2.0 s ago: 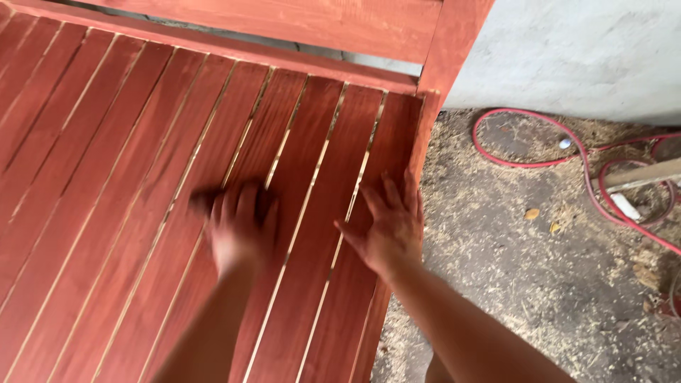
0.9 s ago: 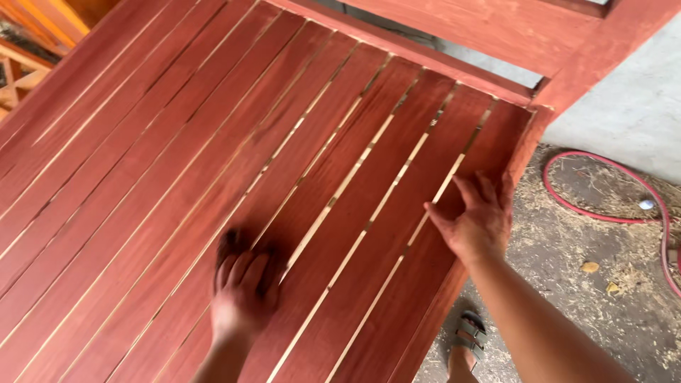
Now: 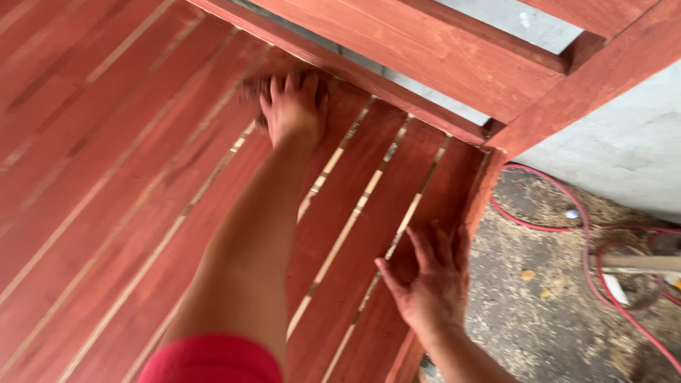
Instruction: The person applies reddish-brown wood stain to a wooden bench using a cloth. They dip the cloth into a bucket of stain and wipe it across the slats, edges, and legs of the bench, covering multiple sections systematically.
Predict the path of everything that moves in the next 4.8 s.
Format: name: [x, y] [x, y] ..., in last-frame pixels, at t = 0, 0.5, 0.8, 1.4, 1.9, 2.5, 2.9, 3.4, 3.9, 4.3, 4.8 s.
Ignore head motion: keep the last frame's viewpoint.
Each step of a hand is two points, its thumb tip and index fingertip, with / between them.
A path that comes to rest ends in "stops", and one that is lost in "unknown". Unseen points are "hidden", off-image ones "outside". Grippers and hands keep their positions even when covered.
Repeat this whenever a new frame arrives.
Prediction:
stain-soaked reddish-brown cloth: [279, 96] [244, 148] [109, 327] [171, 172] [247, 71] [107, 313] outside [425, 193] outside [370, 298] [421, 169]
left hand: [326, 96]/[315, 75] [281, 157]/[267, 137] [158, 330]/[137, 314] [218, 167]/[199, 147] [290, 76]/[279, 62] [148, 314]/[130, 293] outside [459, 213]/[452, 186] outside [394, 318]/[399, 283] [444, 183]/[429, 158]
right hand: [378, 261]/[414, 226] [385, 252]/[416, 217] [386, 242]/[416, 206] [382, 254]/[415, 217] [378, 264]/[407, 227] [380, 239]/[412, 206] [460, 279]/[475, 253] [464, 298]/[463, 276] [416, 302]/[414, 281] [425, 302]/[420, 283] [477, 258]/[466, 241]

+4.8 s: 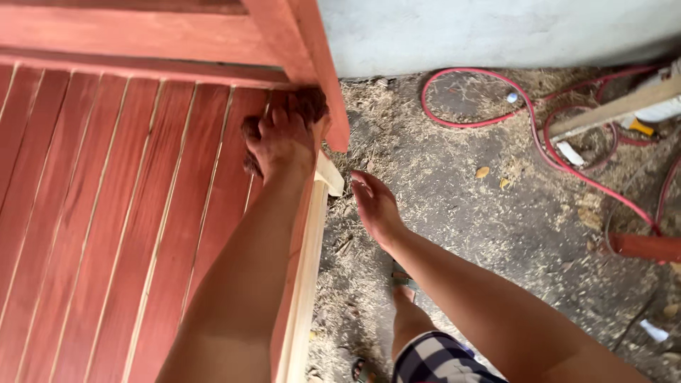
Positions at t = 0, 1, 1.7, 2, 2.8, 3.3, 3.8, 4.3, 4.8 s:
stain-soaked reddish-brown cloth: [287, 122] outside [263, 229] [266, 210] [292, 357] [358, 264] [304, 304] [308, 303] [314, 308]
left hand: [310, 126]/[293, 109] outside [296, 233]/[294, 215] [299, 213]/[297, 194] [294, 379]/[299, 356] [353, 271]/[329, 246] [283, 325]/[306, 303] [289, 309]/[311, 296] [292, 296]/[300, 296]
right hand: [353, 181]/[349, 169] [289, 300]/[291, 285] [366, 231]/[367, 226] [377, 228]/[377, 227] [298, 327]/[295, 348] [368, 217]/[356, 218] [282, 306]/[284, 270] [287, 307]/[288, 274] [289, 302]/[286, 293]

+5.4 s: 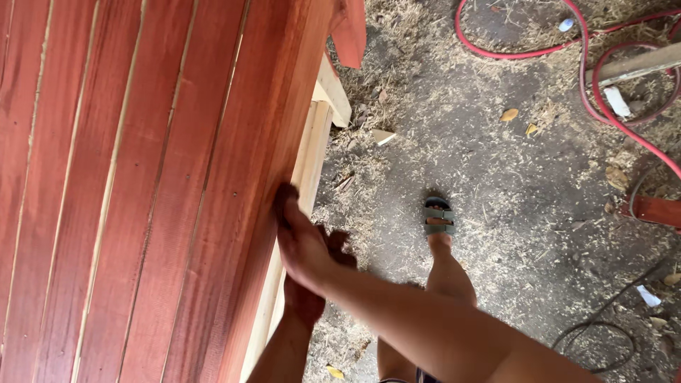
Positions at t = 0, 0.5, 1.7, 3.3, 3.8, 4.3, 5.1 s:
stain-soaked reddish-brown cloth: [309, 229] [306, 212] [308, 262] [290, 160] outside [280, 195] [302, 154]
left hand: [281, 226]/[294, 227] [283, 205]/[286, 212] [307, 275]/[306, 253] [222, 150]/[186, 118] [227, 146]/[188, 116] [228, 140]/[187, 109] [225, 153]/[187, 121]
right hand: [286, 216]/[275, 205] [281, 215]/[285, 185] [304, 235]/[310, 203] [299, 143]/[311, 129] [296, 30]/outside [292, 177]/[296, 157] [289, 148]/[312, 111]

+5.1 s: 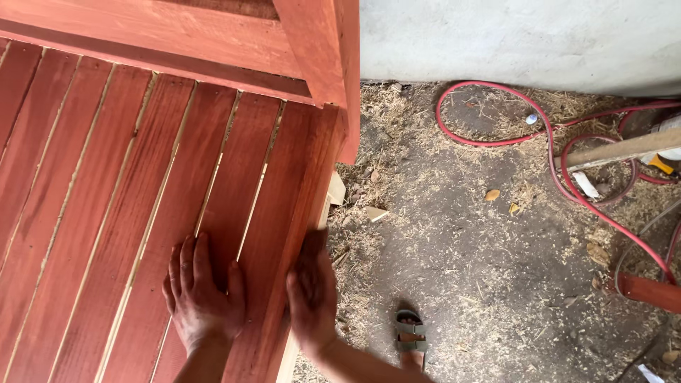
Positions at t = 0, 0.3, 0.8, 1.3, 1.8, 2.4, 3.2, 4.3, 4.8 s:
stain-soaked reddish-brown cloth: [311, 266] [343, 151] [316, 255] [334, 206] outside [301, 295] [306, 292] outside outside
left hand: [234, 263]/[199, 233] [233, 265]/[198, 236] [235, 265]/[200, 235] [238, 259]/[201, 229] [236, 307]/[218, 275] outside outside outside outside
right hand: [298, 261]/[320, 224] [339, 146]/[336, 133] [307, 246]/[317, 221] [332, 201]/[331, 194] outside/[273, 361] [298, 293]/[303, 260] [306, 289]/[297, 257] outside outside

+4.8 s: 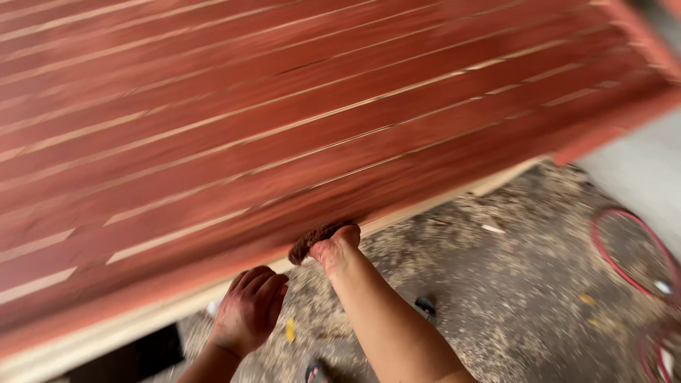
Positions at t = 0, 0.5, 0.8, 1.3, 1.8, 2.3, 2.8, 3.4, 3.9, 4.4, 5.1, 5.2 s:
stain-soaked reddish-brown cloth: [317, 239] [429, 200] [485, 182] [580, 150] [588, 148] [598, 140] [627, 116] [624, 119] [605, 130] [631, 117] [595, 172] [581, 178]
left hand: [283, 291]/[283, 282] [423, 202]/[422, 199] [477, 170]/[477, 169] [552, 142]/[552, 132] [589, 129]/[585, 117] [572, 121]/[566, 115] [571, 99]/[563, 97] [572, 97]/[565, 96] [570, 99]/[564, 96] [574, 99]/[567, 96] [616, 170]/[613, 139] [599, 183]/[578, 153]
right hand: [346, 218]/[327, 208] [467, 186]/[442, 179] [520, 165]/[494, 160] [618, 132]/[586, 133] [618, 136]/[597, 132] [601, 132]/[596, 131] [610, 114]/[629, 108] [600, 124]/[627, 114] [585, 132]/[602, 124] [610, 116]/[631, 105] [617, 162]/[571, 160] [627, 164]/[568, 162]

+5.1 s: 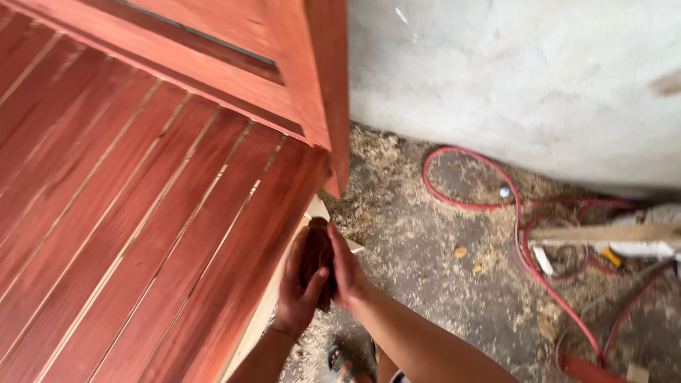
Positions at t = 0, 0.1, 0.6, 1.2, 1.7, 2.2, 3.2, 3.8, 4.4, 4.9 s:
stain-soaked reddish-brown cloth: [317, 259] [317, 261] [333, 245] [330, 190] [321, 192] [314, 177] [308, 180] [288, 110] [309, 142] [282, 43]
left hand: [321, 264]/[301, 227] [329, 267]/[302, 233] [312, 251]/[312, 232] [329, 186]/[307, 187] [328, 193]/[307, 185] [330, 177]/[302, 169] [324, 171]/[319, 150] [302, 123]/[289, 98] [321, 141]/[315, 120] [315, 50]/[306, 5]
right hand: [333, 227]/[308, 233] [342, 222]/[308, 236] [366, 208]/[360, 202] [336, 170]/[334, 140] [317, 151]/[312, 129] [312, 145]/[310, 124] [326, 121]/[303, 128] [328, 93]/[301, 83] [326, 77]/[297, 73] [327, 65]/[297, 49]

